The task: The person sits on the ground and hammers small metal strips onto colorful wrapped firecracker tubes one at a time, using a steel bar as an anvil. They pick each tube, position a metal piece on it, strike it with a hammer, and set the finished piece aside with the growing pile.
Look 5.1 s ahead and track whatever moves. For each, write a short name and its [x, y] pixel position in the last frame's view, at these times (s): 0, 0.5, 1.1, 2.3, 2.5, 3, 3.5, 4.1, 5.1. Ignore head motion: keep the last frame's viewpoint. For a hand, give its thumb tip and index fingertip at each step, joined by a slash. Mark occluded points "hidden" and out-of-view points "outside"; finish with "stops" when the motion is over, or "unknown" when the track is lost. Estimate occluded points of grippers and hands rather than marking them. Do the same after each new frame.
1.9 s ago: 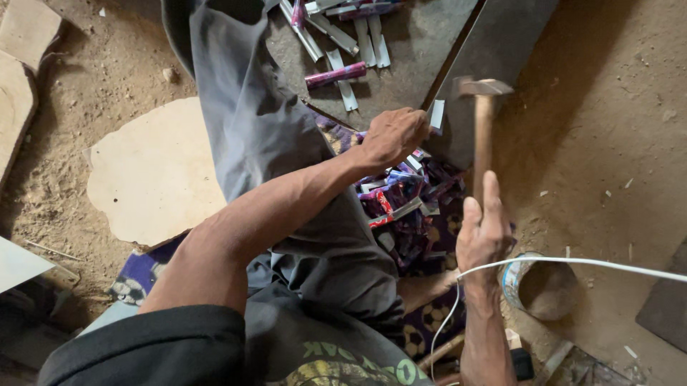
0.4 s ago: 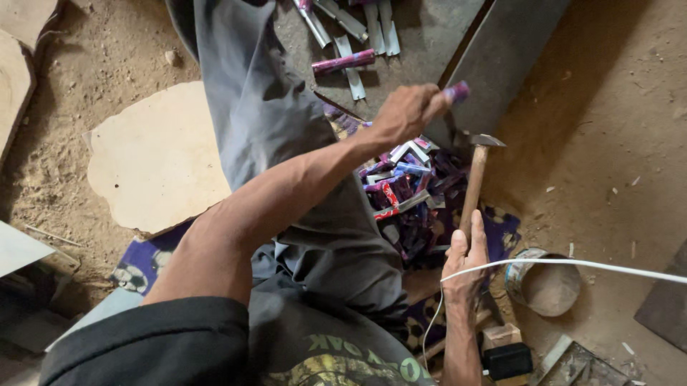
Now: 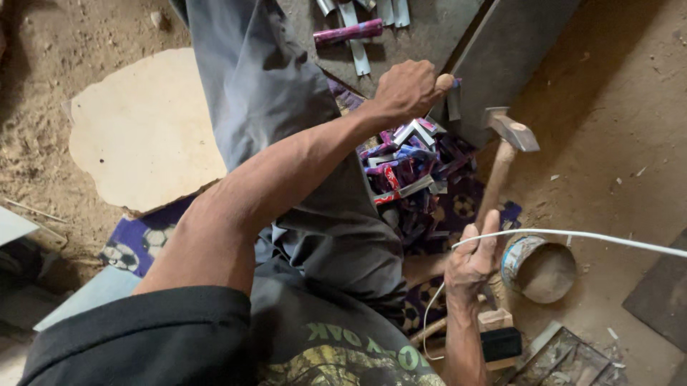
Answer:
wooden-handled hammer: [498, 177] [502, 153] [493, 135] [464, 164] [461, 163] [474, 166] [478, 163] [480, 148] [479, 148]
purple and silver metal strip: [454, 90] [454, 86] [454, 86] [420, 103] stops
pink and silver metal strip: [348, 32] [348, 32] [348, 32] [362, 27] [362, 20] [454, 77] [456, 92] stops
left hand: [455, 76]/[419, 96] [449, 79]/[417, 96] [443, 79]/[419, 99] [348, 33]/[348, 32] [346, 28]/[346, 30] [434, 69]/[426, 76] [435, 100]/[427, 96] [435, 103]/[426, 100] [446, 100]/[431, 117]
right hand: [471, 223]/[493, 208] [478, 206]/[500, 186] [475, 188]/[495, 164] [466, 177]/[487, 164] [443, 184]/[461, 172] [449, 203]/[447, 196] [461, 219]/[488, 196] [466, 208]/[489, 182] [465, 205]/[486, 182]

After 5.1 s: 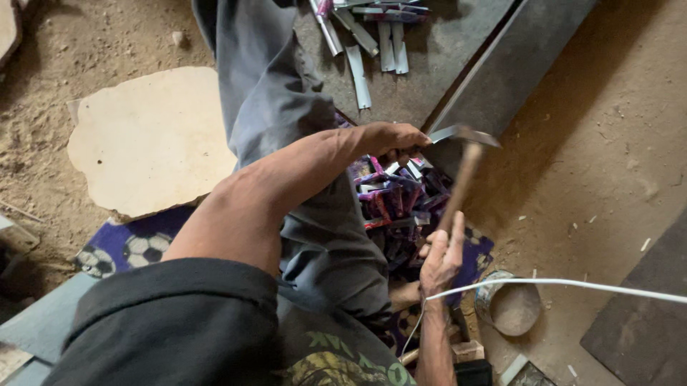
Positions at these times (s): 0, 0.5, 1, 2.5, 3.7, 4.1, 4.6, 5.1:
wooden-handled hammer: [462, 187] [452, 189] [461, 198] [461, 198] [491, 193] [459, 198] [488, 174] [479, 181]
pink and silver metal strip: [440, 135] [441, 134] [461, 159] [462, 159] [441, 134] stops
left hand: [432, 142]/[418, 155] [431, 143]/[415, 156] [433, 147]/[429, 143] [448, 167]/[444, 174] [429, 141]/[426, 141] [426, 141]/[423, 139] [436, 142]/[420, 142] [434, 140]/[422, 141]
right hand: [445, 237]/[465, 217] [435, 239]/[454, 220] [452, 224]/[477, 208] [459, 194]/[479, 183] [464, 245]/[489, 228] [446, 246]/[466, 227] [464, 228]/[484, 208] [460, 235]/[479, 213]

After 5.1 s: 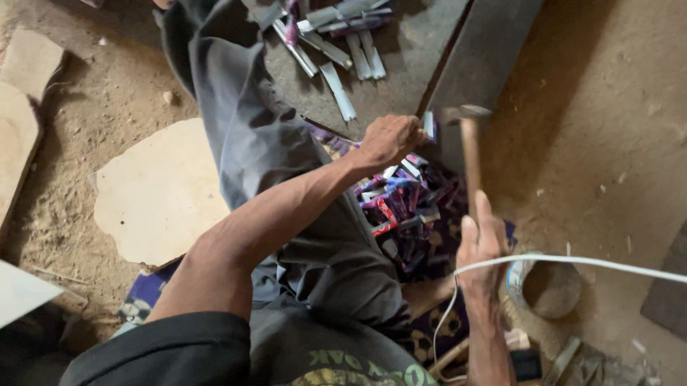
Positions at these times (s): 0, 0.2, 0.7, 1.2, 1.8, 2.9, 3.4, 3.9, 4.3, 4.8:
wooden-handled hammer: [472, 166] [468, 179] [467, 199] [462, 191] [465, 166] [463, 173] [462, 185] [476, 187] [469, 174] [483, 169]
pink and silver metal strip: [428, 128] [428, 128] [437, 114] [431, 125] [429, 127] hidden hidden hidden hidden hidden
silver strip with purple-blue print: [338, 92] [338, 92] [338, 92] [338, 92] [338, 92] [361, 101] [428, 119] [426, 132] stops
left hand: [424, 133]/[414, 137] [424, 133]/[412, 136] [428, 118]/[415, 137] [426, 119]/[400, 137] [420, 119]/[399, 134] [348, 98]/[343, 96] [416, 121]/[404, 124] [405, 137]/[396, 141] [409, 140]/[400, 143] [408, 139]/[402, 139]
right hand: [468, 223]/[482, 197] [462, 234]/[476, 211] [455, 245]/[472, 226] [455, 243]/[469, 225] [455, 214]/[472, 192] [452, 222]/[467, 199] [452, 235]/[468, 212] [461, 238]/[480, 219] [459, 227]/[474, 206] [470, 228]/[489, 208]

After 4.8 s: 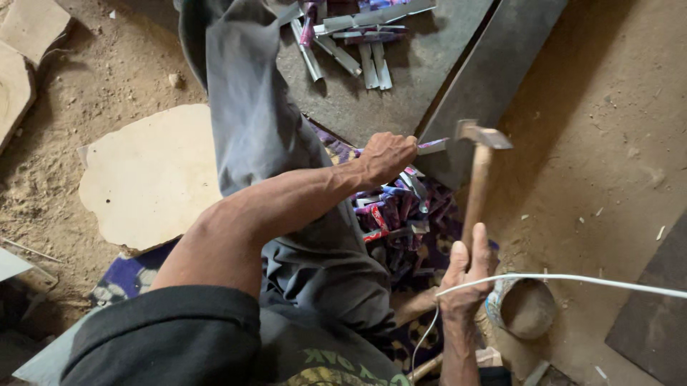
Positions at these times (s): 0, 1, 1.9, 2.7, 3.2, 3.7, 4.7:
wooden-handled hammer: [478, 188] [465, 187] [463, 192] [442, 199] [440, 178] [439, 180] [439, 196]
silver strip with purple-blue print: [430, 147] [430, 147] [429, 143] [456, 147] hidden hidden [437, 137]
left hand: [406, 152]/[401, 151] [410, 153]/[403, 153] [420, 149]/[406, 167] [424, 154]/[421, 148] [408, 203]/[419, 191] [430, 214]/[438, 196] [421, 136]/[412, 150]
right hand: [459, 244]/[480, 226] [449, 239]/[466, 221] [440, 240]/[460, 223] [435, 230]/[452, 213] [408, 207]/[411, 195] [431, 201]/[431, 184] [425, 223]/[433, 210]

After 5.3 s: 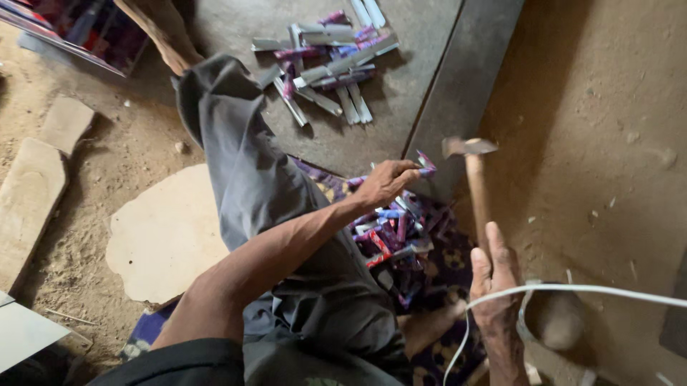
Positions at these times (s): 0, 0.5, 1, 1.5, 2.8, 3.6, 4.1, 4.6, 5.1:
wooden-handled hammer: [478, 198] [470, 214] [474, 191] [445, 200] [441, 214] [420, 188] [415, 227] [415, 227] [429, 201]
silver strip with purple-blue print: [425, 165] [418, 166] [419, 165] [419, 166] [418, 167] [417, 167] [441, 178] hidden hidden
left hand: [414, 171]/[412, 177] [412, 177]/[409, 179] [415, 179]/[408, 179] [417, 180]/[409, 179] [413, 162]/[391, 176] [407, 162]/[390, 175] [428, 191]/[421, 178] [411, 172]/[400, 168] [339, 70]/[337, 57]
right hand: [478, 252]/[493, 226] [463, 263]/[476, 241] [470, 247]/[487, 223] [461, 250]/[472, 222] [456, 264]/[465, 244] [449, 232]/[460, 209] [454, 227]/[474, 204] [425, 232]/[432, 213] [422, 248]/[442, 233]

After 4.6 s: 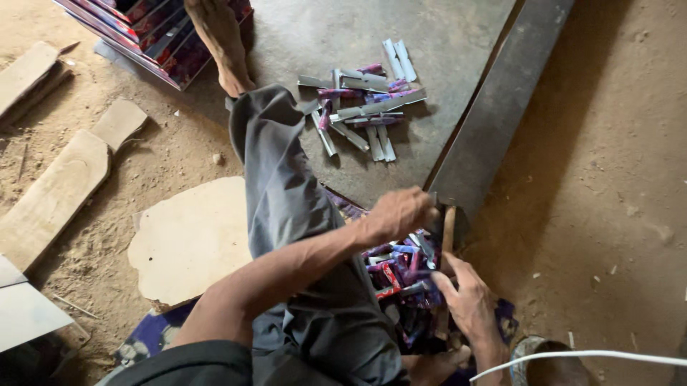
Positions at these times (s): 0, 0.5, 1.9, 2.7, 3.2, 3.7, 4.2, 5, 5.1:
wooden-handled hammer: [447, 252] [448, 242] [443, 258] [481, 252] [445, 248] [464, 243] [451, 247] [447, 254] [449, 257]
folded silver metal strip: hidden hidden [380, 131] [386, 159] stops
left hand: [429, 214]/[419, 209] [372, 113]/[371, 103] [391, 151]/[396, 149] [414, 210]/[410, 207] [418, 211]/[414, 209] [418, 213]/[414, 214] [422, 211]/[412, 226] [423, 209]/[417, 213] [419, 205]/[418, 203]
right hand: [438, 273]/[446, 255] [430, 290]/[450, 279] [420, 287]/[422, 273] [468, 305]/[471, 312] [459, 296]/[455, 307] [470, 294]/[461, 301] [459, 295]/[448, 300] [452, 301]/[436, 306] [446, 295]/[432, 301]

